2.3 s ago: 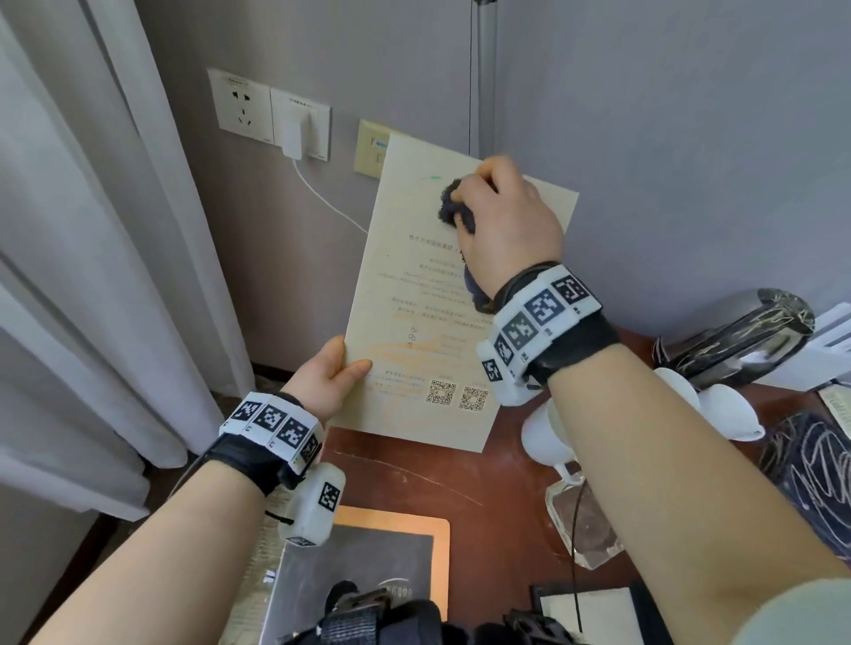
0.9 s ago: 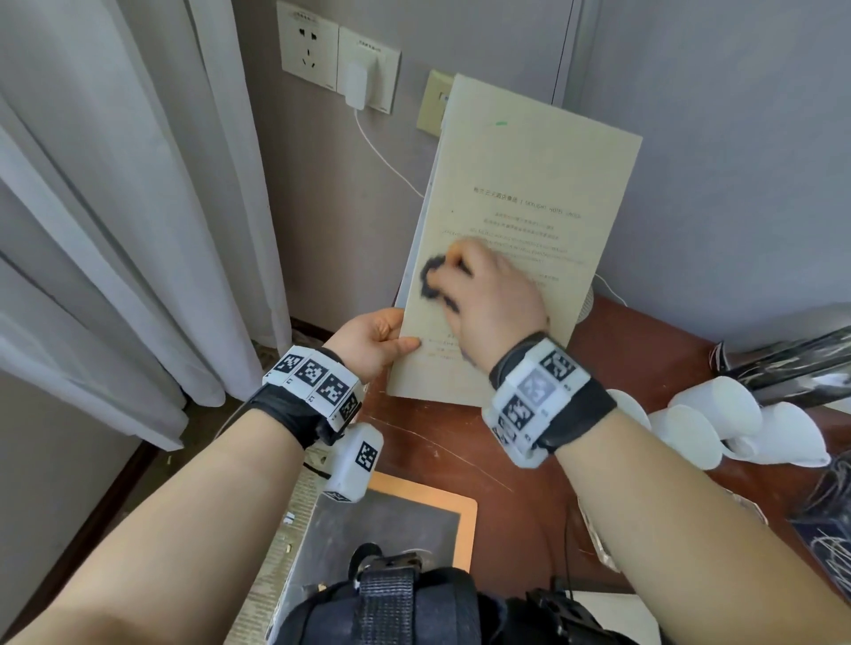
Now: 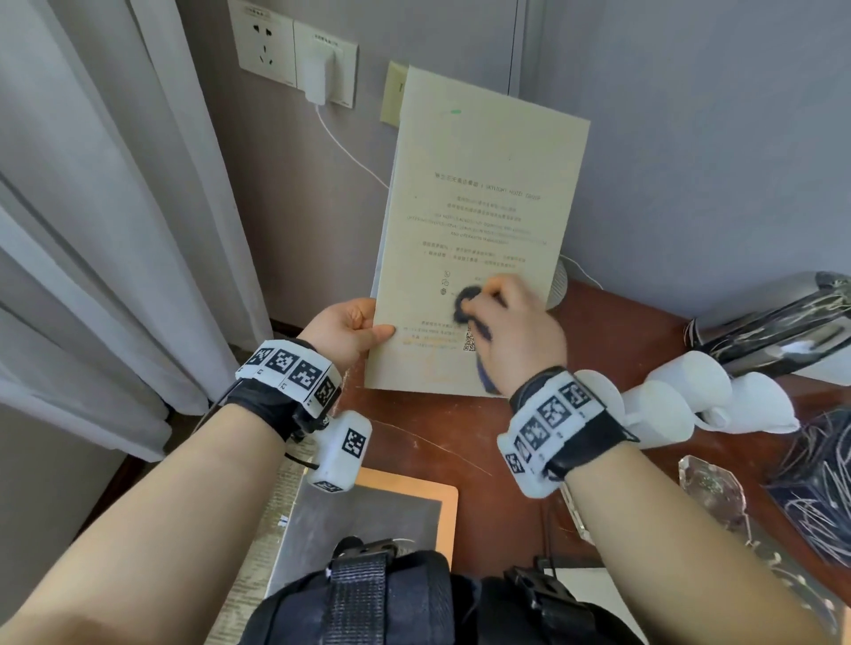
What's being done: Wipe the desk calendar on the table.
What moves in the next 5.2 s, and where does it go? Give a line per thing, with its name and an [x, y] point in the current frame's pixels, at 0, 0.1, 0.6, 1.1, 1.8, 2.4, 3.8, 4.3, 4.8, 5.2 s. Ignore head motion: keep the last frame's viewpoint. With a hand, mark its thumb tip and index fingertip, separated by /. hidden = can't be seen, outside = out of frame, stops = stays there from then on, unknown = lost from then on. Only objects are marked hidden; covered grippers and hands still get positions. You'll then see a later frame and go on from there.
desk calendar: [472, 239] [475, 240] [476, 237] [472, 236] [473, 240] [469, 236] [477, 242] [480, 249] [477, 256] [481, 256]
dark grey cloth: [471, 317] [446, 346] [473, 350] [499, 362] [524, 383] [513, 377] [476, 372] [474, 371] [478, 370] [473, 355]
left hand: [392, 328]/[403, 317] [391, 329]/[402, 321] [391, 331]/[406, 318] [392, 335]/[408, 320] [394, 334]/[409, 319] [403, 335]/[417, 318] [407, 330]/[422, 320] [415, 324]/[433, 315] [420, 330]/[437, 322] [420, 331]/[439, 323]
right hand: [478, 332]/[468, 314] [458, 380]/[448, 362] [478, 369]/[470, 350] [502, 352]/[499, 336] [529, 377]/[528, 358] [518, 372]/[517, 355] [474, 369]/[476, 353] [472, 367]/[473, 348] [477, 365]/[479, 345] [474, 351]/[475, 334]

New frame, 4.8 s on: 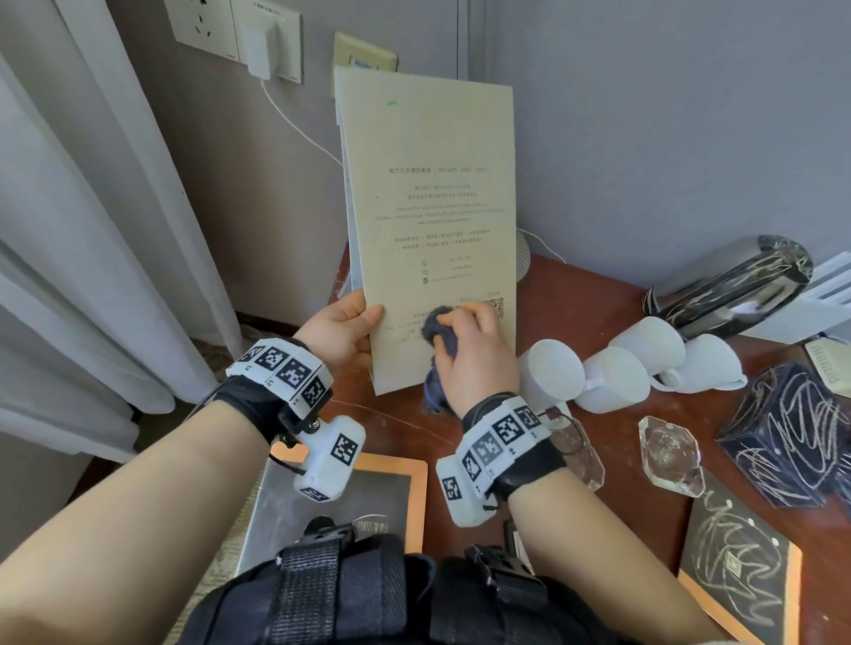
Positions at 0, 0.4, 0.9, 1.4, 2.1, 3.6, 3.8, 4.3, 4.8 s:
desk calendar: [432, 229] [435, 228] [437, 233] [442, 256] [446, 249] [422, 232] [426, 233] [453, 251] [453, 248]
dark grey cloth: [439, 343] [433, 328] [432, 327] [453, 316] [392, 361] [471, 319] [475, 308] [545, 281] [556, 345]
left hand: [378, 306]/[396, 297] [378, 307]/[397, 298] [380, 299]/[398, 293] [379, 309]/[396, 305] [370, 309]/[389, 308] [352, 304]/[372, 293] [364, 308]/[376, 297] [360, 323]/[381, 314] [349, 269]/[346, 264]
right hand: [438, 338]/[439, 318] [433, 325]/[434, 308] [432, 317]/[428, 299] [453, 287]/[450, 274] [398, 367]/[381, 354] [475, 306]/[461, 290] [474, 300]/[463, 282] [546, 232]/[585, 182] [539, 310]/[592, 246]

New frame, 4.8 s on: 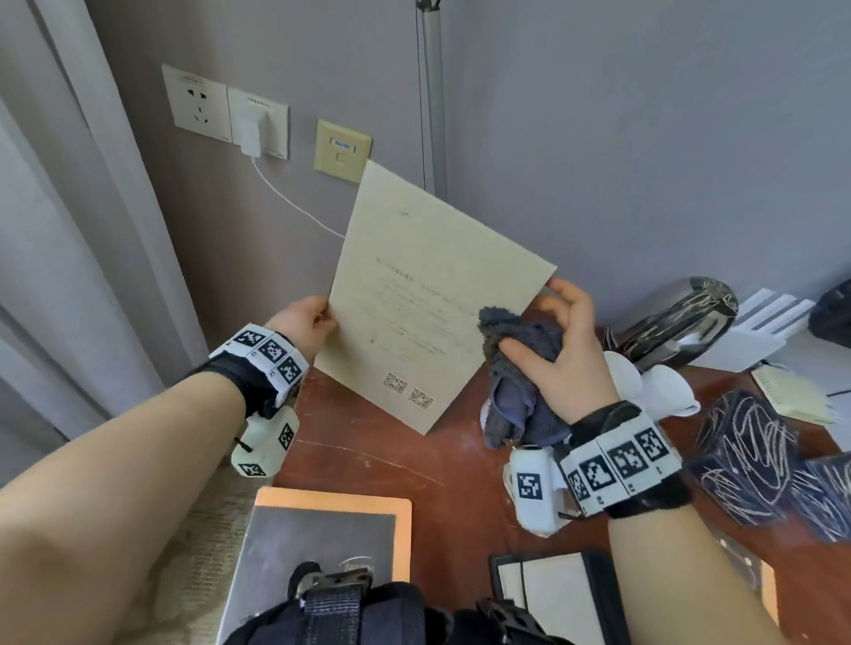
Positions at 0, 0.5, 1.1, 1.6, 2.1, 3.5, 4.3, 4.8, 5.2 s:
desk calendar: [425, 295] [430, 311] [430, 327] [439, 332] [433, 334] [439, 325] stops
dark grey cloth: [519, 375] [539, 412] [560, 418] [518, 383] [438, 275] [414, 275] [463, 267] [439, 254] [408, 241]
left hand: [333, 318]/[330, 313] [441, 371]/[396, 276] [377, 322]/[384, 302] [365, 300]/[350, 292] [391, 278]/[410, 255] [398, 286]/[415, 261] [397, 286]/[415, 258] [398, 286]/[415, 261] [390, 285]/[408, 269]
right hand: [502, 345]/[540, 289] [517, 379]/[537, 312] [539, 383]/[533, 350] [503, 353]/[501, 321] [427, 266]/[423, 230] [417, 291]/[406, 266] [459, 269]/[455, 246] [441, 255]/[432, 227] [407, 264]/[394, 219]

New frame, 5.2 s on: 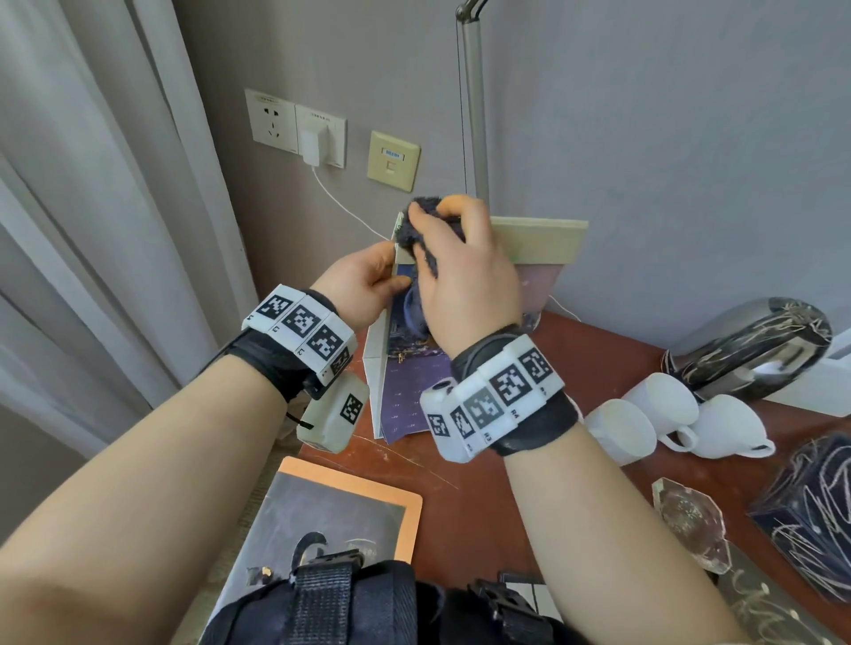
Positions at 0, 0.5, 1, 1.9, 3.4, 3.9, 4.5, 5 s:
desk calendar: [459, 326] [462, 327] [464, 331] [467, 334] [475, 339] [472, 339] [474, 341] [475, 319]
dark grey cloth: [420, 237] [433, 241] [542, 269] [568, 283] [506, 258] [461, 252] [460, 296] [603, 301]
left hand: [408, 281]/[424, 266] [406, 284]/[428, 260] [406, 282]/[434, 256] [401, 281]/[427, 258] [416, 286]/[436, 265] [418, 285]/[436, 266] [417, 284]/[434, 262] [421, 262]/[431, 241]
right hand: [418, 258]/[407, 215] [431, 263]/[422, 226] [546, 257]/[553, 237] [571, 265]/[573, 249] [496, 280]/[501, 261] [458, 291]/[457, 269] [457, 319]/[451, 300] [594, 294]/[593, 270]

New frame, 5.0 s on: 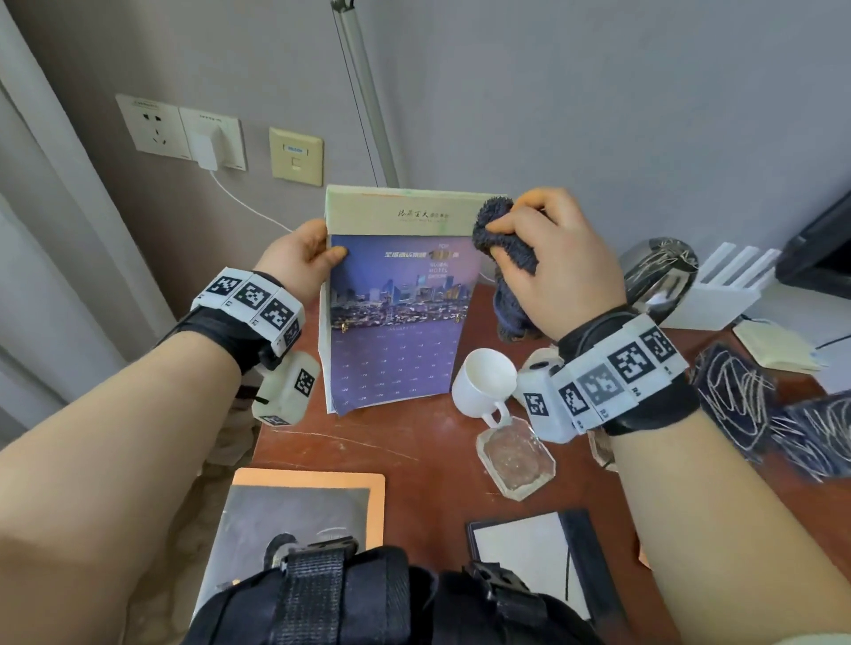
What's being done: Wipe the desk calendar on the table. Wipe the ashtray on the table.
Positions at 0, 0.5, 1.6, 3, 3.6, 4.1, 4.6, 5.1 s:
desk calendar: [402, 295] [402, 300] [447, 336] stops
dark grey cloth: [505, 255] [557, 349] [746, 579] [587, 479] [547, 479] [527, 470] [533, 471] [538, 472]
left hand: [340, 249]/[347, 227] [345, 274]/[331, 248] [534, 497]/[517, 458] [529, 503]/[493, 417] [520, 500]/[488, 417] stops
right hand: [496, 250]/[493, 230] [544, 338]/[540, 301] [728, 555]/[708, 507] [577, 472]/[561, 445] [536, 471]/[521, 466] [530, 473]/[512, 456] [526, 451]/[507, 439] [540, 479]/[524, 487]

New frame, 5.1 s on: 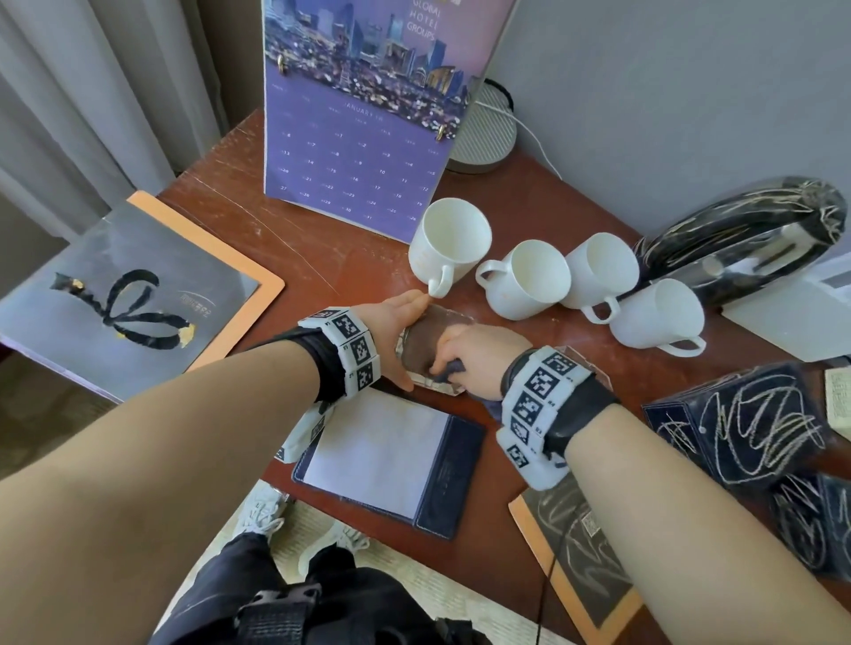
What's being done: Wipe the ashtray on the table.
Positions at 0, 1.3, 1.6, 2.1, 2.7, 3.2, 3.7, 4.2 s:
dark grey cloth: [455, 368] [472, 359] [484, 382] [484, 383] [447, 382] [454, 402] [492, 381] [456, 326]
right hand: [450, 376]/[432, 376] [478, 354]/[469, 322] [483, 372]/[478, 344] [487, 382]/[484, 355] [448, 392]/[441, 360] [476, 415]/[437, 382] [502, 367]/[493, 332] [466, 341]/[454, 304]

